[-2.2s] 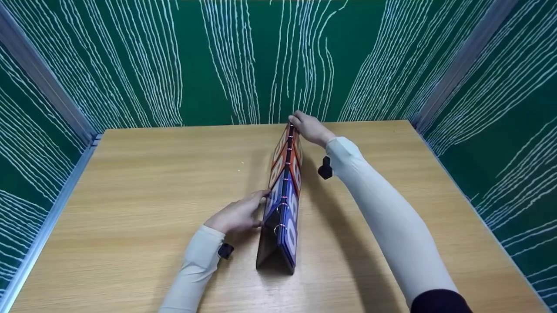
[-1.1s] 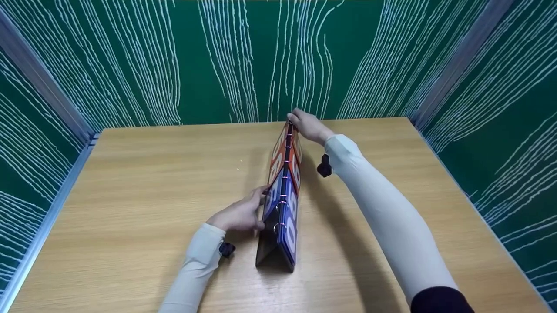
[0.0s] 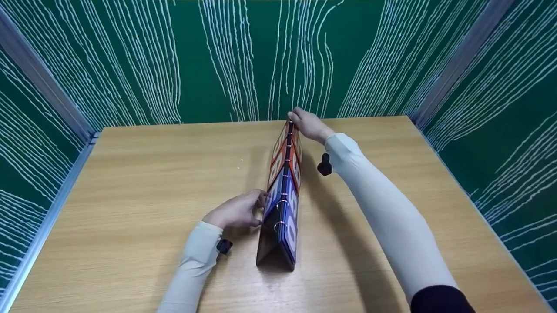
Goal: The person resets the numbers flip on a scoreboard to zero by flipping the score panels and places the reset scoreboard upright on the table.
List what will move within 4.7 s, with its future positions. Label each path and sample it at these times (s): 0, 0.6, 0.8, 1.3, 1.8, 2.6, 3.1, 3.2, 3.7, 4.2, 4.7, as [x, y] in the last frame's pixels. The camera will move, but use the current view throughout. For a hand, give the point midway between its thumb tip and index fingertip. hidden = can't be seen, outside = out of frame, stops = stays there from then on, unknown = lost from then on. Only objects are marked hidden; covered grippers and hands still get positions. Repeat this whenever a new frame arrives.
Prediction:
blue number card (5/6): [273, 194] [272, 194] [272, 193] [270, 192] [266, 181] [256, 168] [258, 164] [262, 162] [278, 155] [301, 153] [315, 164]
left hand: [274, 213] [275, 207] [274, 204] [273, 201] [262, 187] [243, 157] [251, 155] [255, 156] [287, 170] [299, 177] [305, 188]

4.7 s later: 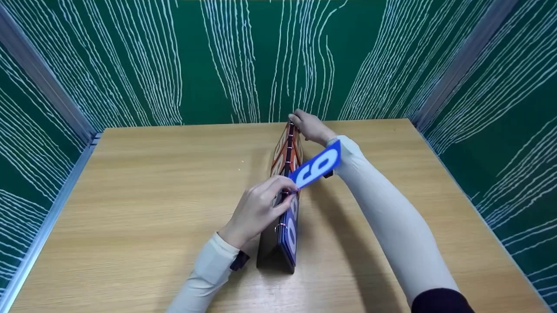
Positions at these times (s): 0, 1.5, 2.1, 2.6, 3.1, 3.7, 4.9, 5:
blue number card (5/6): [316, 167] [323, 191] [320, 199] [295, 206] [292, 199] stops
left hand: [306, 191] [312, 203] [309, 204] [311, 197] [310, 192] [291, 187] [281, 203] [280, 204]

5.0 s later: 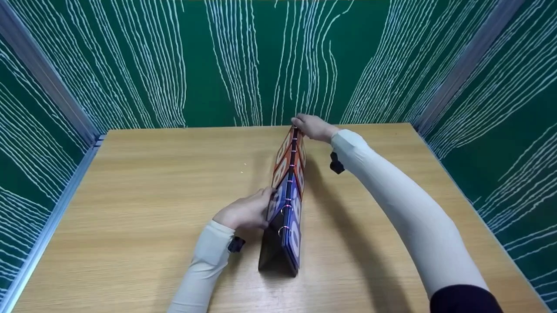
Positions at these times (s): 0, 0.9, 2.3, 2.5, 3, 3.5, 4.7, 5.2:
blue number card (6/7): [277, 199] [277, 197] [263, 184] [260, 181] [260, 172] [266, 165] [304, 159] [324, 180]
left hand: [283, 207] [284, 198] [250, 180] [247, 176] [246, 160] [258, 152] [306, 180] [308, 191]

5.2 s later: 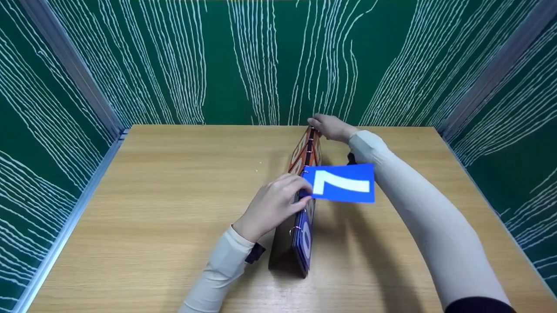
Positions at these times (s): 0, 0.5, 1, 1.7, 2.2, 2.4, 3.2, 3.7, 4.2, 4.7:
blue number card (6/7): [339, 183] [335, 195] [313, 201] [317, 203] [315, 203] [312, 202] stops
blue number card (7/0): [286, 208] [286, 208] [286, 208] [286, 208] [286, 208] [286, 208] [286, 208] [290, 200] stops
left hand: [322, 193] [324, 195] [323, 198] [319, 193] [319, 191] [317, 185] [292, 205] [296, 204] stops

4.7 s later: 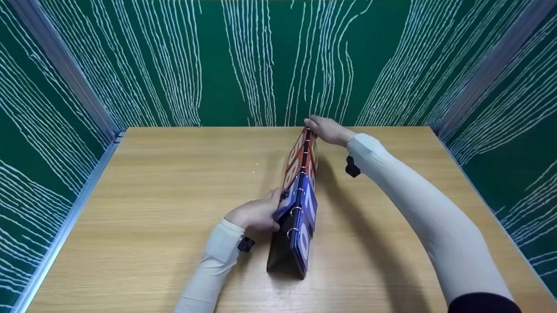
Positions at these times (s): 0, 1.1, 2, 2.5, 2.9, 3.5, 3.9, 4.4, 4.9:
blue number card (7/0): [286, 199] [282, 193] [280, 195] [280, 192] [276, 189] [277, 186] [273, 180] [274, 167] [289, 161]
left hand: [294, 206] [280, 199] [279, 200] [274, 196] [265, 191] [264, 182] [262, 168] [266, 152] [294, 158]

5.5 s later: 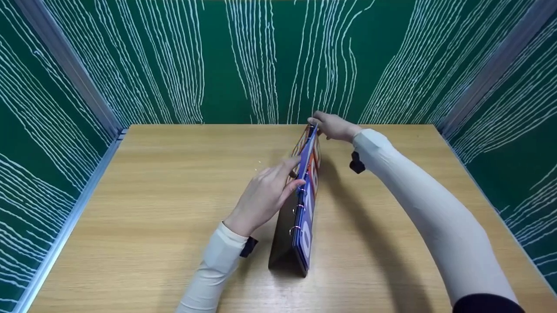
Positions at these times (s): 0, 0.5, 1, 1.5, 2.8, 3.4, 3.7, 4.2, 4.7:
blue number card (7/0): [307, 154] [323, 157] [334, 170] [340, 182] [331, 196] [317, 201] [314, 201] stops
left hand: [315, 168] [322, 173] [324, 183] [326, 188] [323, 188] [324, 190] [324, 189] [323, 185] [321, 179]

